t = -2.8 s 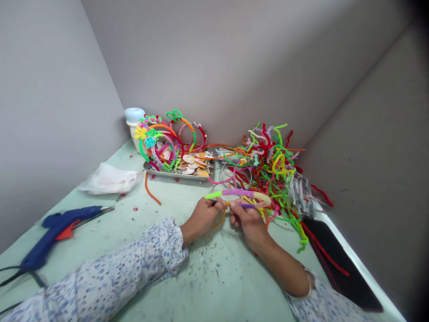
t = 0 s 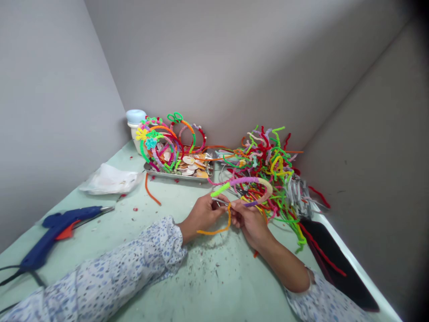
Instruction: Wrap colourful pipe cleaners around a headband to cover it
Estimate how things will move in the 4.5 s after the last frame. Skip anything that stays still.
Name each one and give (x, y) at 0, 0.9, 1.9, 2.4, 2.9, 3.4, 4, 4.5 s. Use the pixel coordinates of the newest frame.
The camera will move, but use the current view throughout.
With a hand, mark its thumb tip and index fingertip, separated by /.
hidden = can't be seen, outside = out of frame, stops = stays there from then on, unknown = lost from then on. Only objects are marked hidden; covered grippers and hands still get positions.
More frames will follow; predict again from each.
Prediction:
headband wrapped in colourful pipe cleaners: (248, 180) (246, 180) (243, 179) (245, 180) (243, 185) (241, 180) (244, 190) (243, 185)
yellow-orange pipe cleaner: (220, 232) (224, 228) (220, 216) (220, 208) (221, 197) (220, 189) (221, 198) (221, 192)

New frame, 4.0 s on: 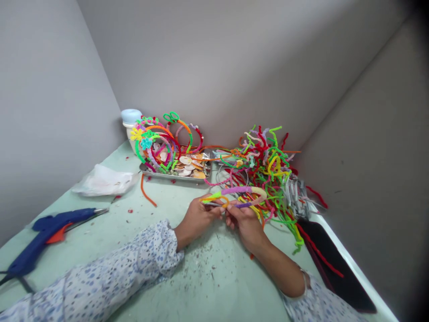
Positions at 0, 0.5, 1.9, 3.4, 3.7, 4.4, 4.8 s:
headband wrapped in colourful pipe cleaners: (241, 190) (240, 185) (231, 194) (234, 190) (237, 186) (238, 196) (237, 196)
left hand: (228, 209)/(228, 208) (226, 207)/(227, 208) (221, 205)/(220, 212) (220, 205)/(219, 203) (220, 206)/(223, 204) stops

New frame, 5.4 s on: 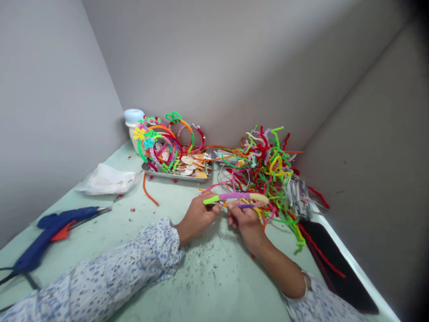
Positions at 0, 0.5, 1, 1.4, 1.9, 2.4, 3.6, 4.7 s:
headband wrapped in colourful pipe cleaners: (239, 195) (238, 191) (238, 193) (237, 193) (237, 197) (234, 208) (232, 205) (242, 217)
yellow-orange pipe cleaner: (214, 194) (218, 202) (220, 203) (222, 205) (224, 206) (223, 205) (221, 216) (221, 223)
left hand: (219, 205)/(226, 202) (220, 206)/(225, 207) (221, 206)/(225, 208) (222, 206)/(226, 210) (223, 205)/(221, 212) (222, 207)/(225, 210) (224, 205)/(222, 215) (222, 193)/(225, 203)

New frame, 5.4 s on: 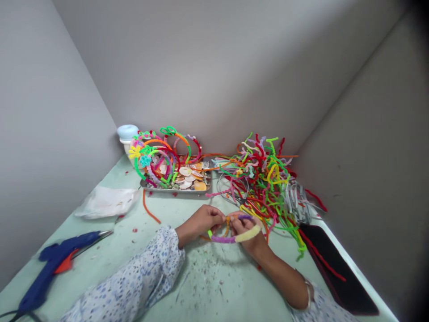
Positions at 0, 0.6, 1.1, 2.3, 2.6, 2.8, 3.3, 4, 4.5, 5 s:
headband wrapped in colourful pipe cleaners: (232, 240) (228, 223) (233, 217) (237, 237) (237, 237) (237, 235) (236, 226) (234, 234) (236, 246) (234, 237)
yellow-orange pipe cleaner: (227, 229) (220, 236) (218, 235) (218, 230) (216, 225) (215, 225) (213, 214) (211, 208) stops

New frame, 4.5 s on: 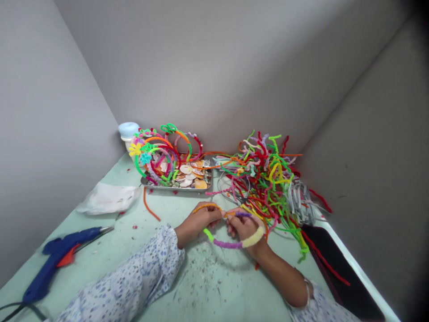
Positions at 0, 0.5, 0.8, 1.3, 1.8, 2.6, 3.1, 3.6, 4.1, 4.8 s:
headband wrapped in colourful pipe cleaners: (236, 245) (233, 237) (236, 241) (236, 245) (242, 244) (241, 234) (240, 239) (238, 242) (234, 233) (233, 240)
yellow-orange pipe cleaner: (210, 205) (212, 206) (212, 204) (226, 214) (229, 212) (228, 214) (227, 216) (224, 224) (223, 227) (221, 229)
left hand: (225, 213)/(221, 221) (224, 213)/(222, 220) (227, 210)/(223, 221) (226, 210)/(221, 220) (228, 215)/(228, 212) (226, 214)/(227, 216) (225, 215)/(226, 219) (225, 217)/(225, 221) (225, 218)/(223, 224) (223, 219)/(222, 224)

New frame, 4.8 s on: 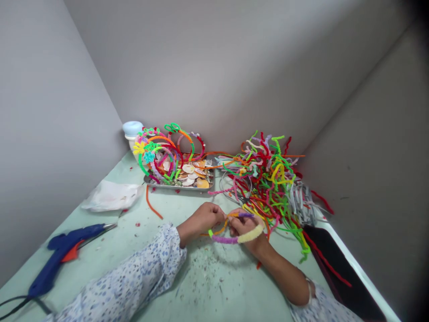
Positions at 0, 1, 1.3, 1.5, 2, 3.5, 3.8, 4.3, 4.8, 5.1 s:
headband wrapped in colourful pipe cleaners: (235, 240) (245, 205) (243, 198) (241, 199) (240, 199) (234, 216) (236, 215) (235, 214) (235, 216) (234, 213)
yellow-orange pipe cleaner: (223, 228) (222, 223) (222, 221) (224, 223) (221, 216) (216, 206) stops
left hand: (225, 218)/(224, 223) (227, 210)/(225, 214) (235, 218)/(233, 213) (233, 217)/(232, 212) (228, 215)/(230, 214) (225, 214)/(223, 216) (226, 212)/(224, 215) (225, 211)/(224, 217) stops
right hand: (230, 218)/(229, 221) (237, 211)/(235, 220) (236, 209)/(235, 219) (235, 210)/(234, 220) (234, 210)/(231, 220) (232, 216)/(228, 219) stops

